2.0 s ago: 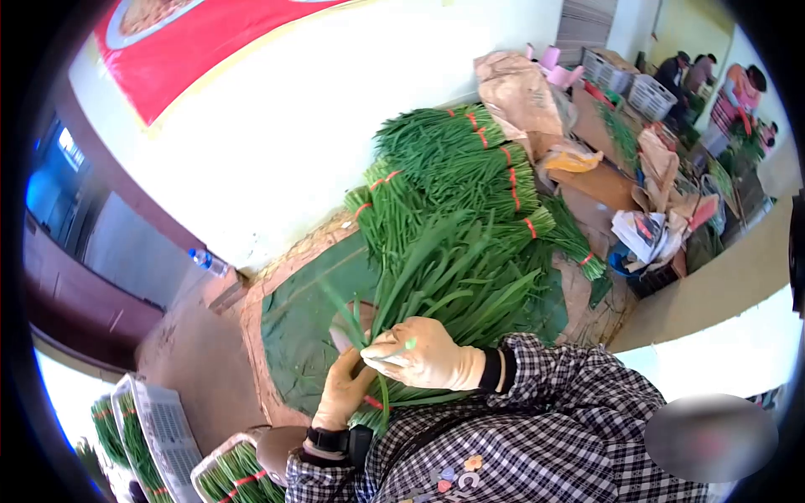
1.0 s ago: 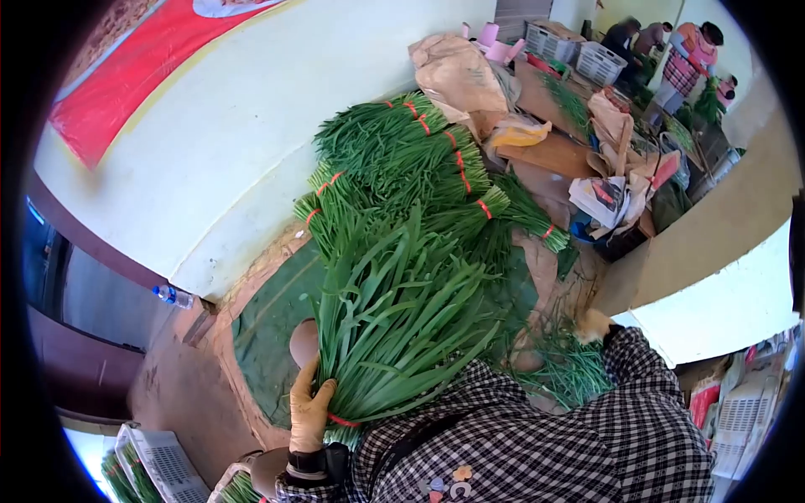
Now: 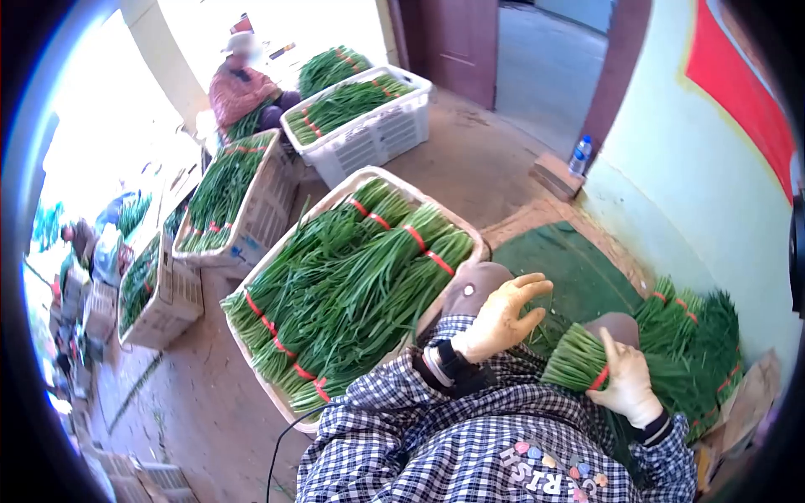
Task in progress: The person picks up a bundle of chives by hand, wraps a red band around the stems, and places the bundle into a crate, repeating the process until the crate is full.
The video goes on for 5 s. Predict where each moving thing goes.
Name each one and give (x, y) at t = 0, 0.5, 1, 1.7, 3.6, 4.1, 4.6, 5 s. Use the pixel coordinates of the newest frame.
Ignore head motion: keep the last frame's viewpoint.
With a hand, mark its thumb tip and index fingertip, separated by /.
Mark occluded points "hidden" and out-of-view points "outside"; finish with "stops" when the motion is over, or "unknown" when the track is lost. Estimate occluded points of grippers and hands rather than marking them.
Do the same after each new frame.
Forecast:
chive bundle with red band: (635, 377) (596, 331) (335, 192) (359, 254) (361, 240) stops
left hand: (540, 315)/(550, 286) (596, 347)/(588, 275) (334, 192)/(344, 150) (379, 248)/(368, 217) unknown
right hand: (595, 392)/(609, 329) (576, 316)/(632, 221) (352, 259)/(373, 208) (386, 282)/(381, 267) unknown

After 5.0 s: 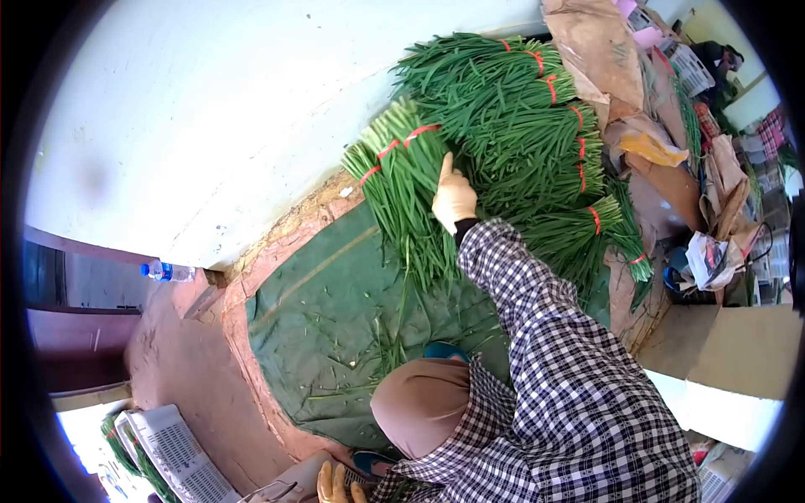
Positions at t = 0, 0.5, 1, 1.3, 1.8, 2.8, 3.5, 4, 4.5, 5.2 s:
chive bundle with red band: (434, 176) (432, 194) (434, 198) (411, 246) outside outside outside outside outside outside
left hand: (358, 487)/(348, 483) (359, 484)/(349, 468) (359, 482)/(345, 467) (342, 482)/(332, 467) outside outside outside outside outside outside
right hand: (441, 195)/(453, 154) (436, 181)/(457, 150) (417, 191)/(430, 171) (406, 274)/(381, 213) outside outside outside outside (541, 499)/(553, 492) outside

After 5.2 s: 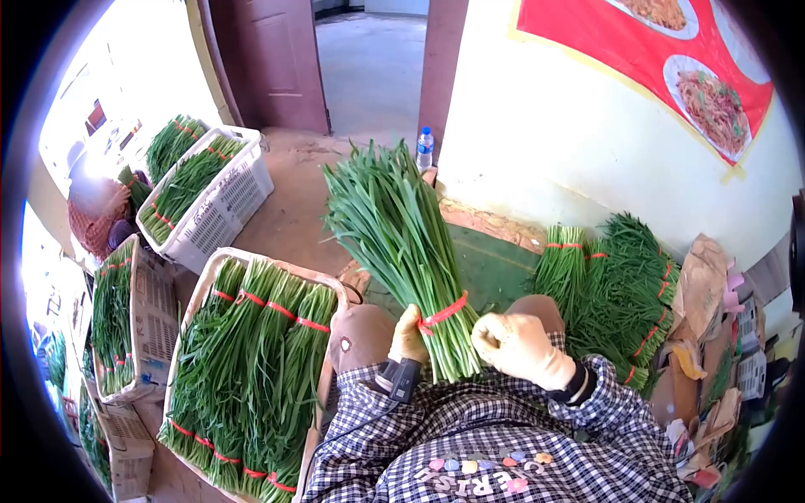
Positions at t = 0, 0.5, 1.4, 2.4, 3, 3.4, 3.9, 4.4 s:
chive bundle with red band: (411, 262) (441, 254) (512, 255) (601, 289) (594, 293) (588, 296) (589, 298) (601, 315)
left hand: (412, 307)/(446, 286) (464, 319)/(473, 293) (500, 329)/(505, 303) (576, 318)/(570, 275) (572, 297)/(574, 287) (571, 298)/(571, 287) (575, 303)/(574, 290) (576, 321)/(592, 311)
right hand: (475, 345)/(481, 339) (508, 284)/(516, 240) (614, 222)/(613, 213) (596, 310)/(600, 287) (605, 324)/(597, 312) (671, 323)/(676, 312) (650, 297)/(650, 289) (655, 313)/(658, 294)

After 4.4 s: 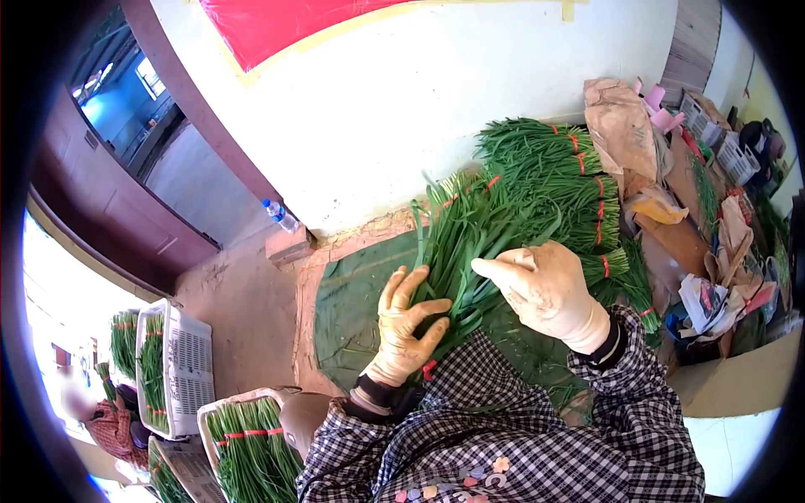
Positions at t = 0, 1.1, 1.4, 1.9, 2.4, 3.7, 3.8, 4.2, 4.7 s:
chive bundle with red band: (463, 296) (465, 293) (459, 297) (443, 290) (448, 288) (298, 334) (234, 362) (183, 490) (213, 478)
left hand: (439, 320)/(444, 303) (436, 307)/(430, 276) (433, 318)/(432, 310) (425, 313)/(397, 268) (425, 315)/(418, 291) (324, 405)/(317, 364) (272, 412)/(266, 377) (187, 447)/(185, 432) (209, 426)/(208, 422)
right hand: (500, 278)/(477, 261) (397, 327)/(385, 320) (410, 363)/(397, 361) (484, 326)/(478, 303) (517, 304)/(466, 280) (449, 278)/(434, 259) (402, 328)/(398, 297) (341, 369)/(346, 351) (339, 365)/(347, 349)

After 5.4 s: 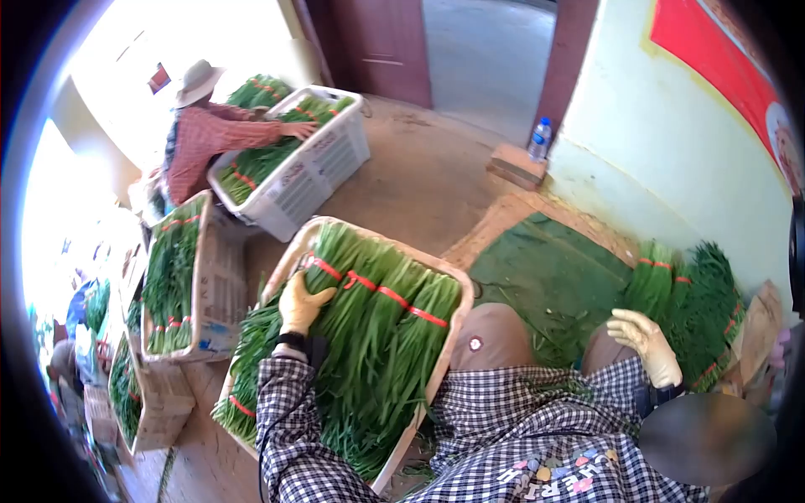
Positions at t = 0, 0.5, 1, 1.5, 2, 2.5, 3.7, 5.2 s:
chive bundle with red band: hidden (645, 293) (645, 293) (645, 293) (647, 288) (656, 303) (606, 288) (596, 290)

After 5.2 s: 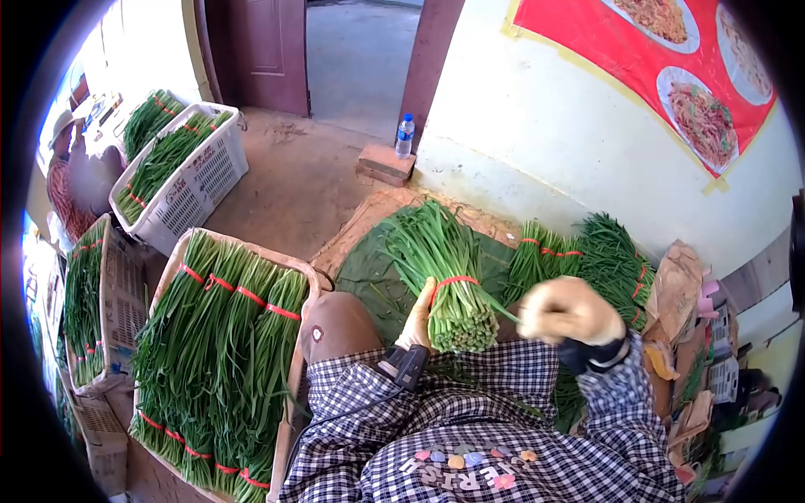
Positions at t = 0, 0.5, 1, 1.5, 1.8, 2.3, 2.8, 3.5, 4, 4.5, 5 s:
chive bundle with red band: (443, 268) (439, 265) (424, 247) (501, 241) (525, 256) (535, 265) (569, 286) (580, 335) (570, 368) (566, 356) (518, 370)
left hand: (423, 276)/(470, 281) (438, 281)/(459, 282) (443, 288)/(453, 272) (501, 278)/(498, 259) (498, 272)/(499, 256) (514, 274)/(515, 257) (550, 329)/(560, 282) (539, 351)/(535, 303) (502, 396)/(542, 330) (470, 362)/(466, 318) (493, 399)/(476, 298)
right hand: (538, 326)/(535, 331) (588, 337)/(586, 319) (541, 343)/(530, 323) (530, 244)/(534, 219) (565, 264)/(553, 248) (572, 267)/(568, 252) (572, 297)/(561, 280) (640, 334)/(629, 306) (675, 373)/(684, 361) (529, 384)/(538, 321) (513, 376)/(551, 253)

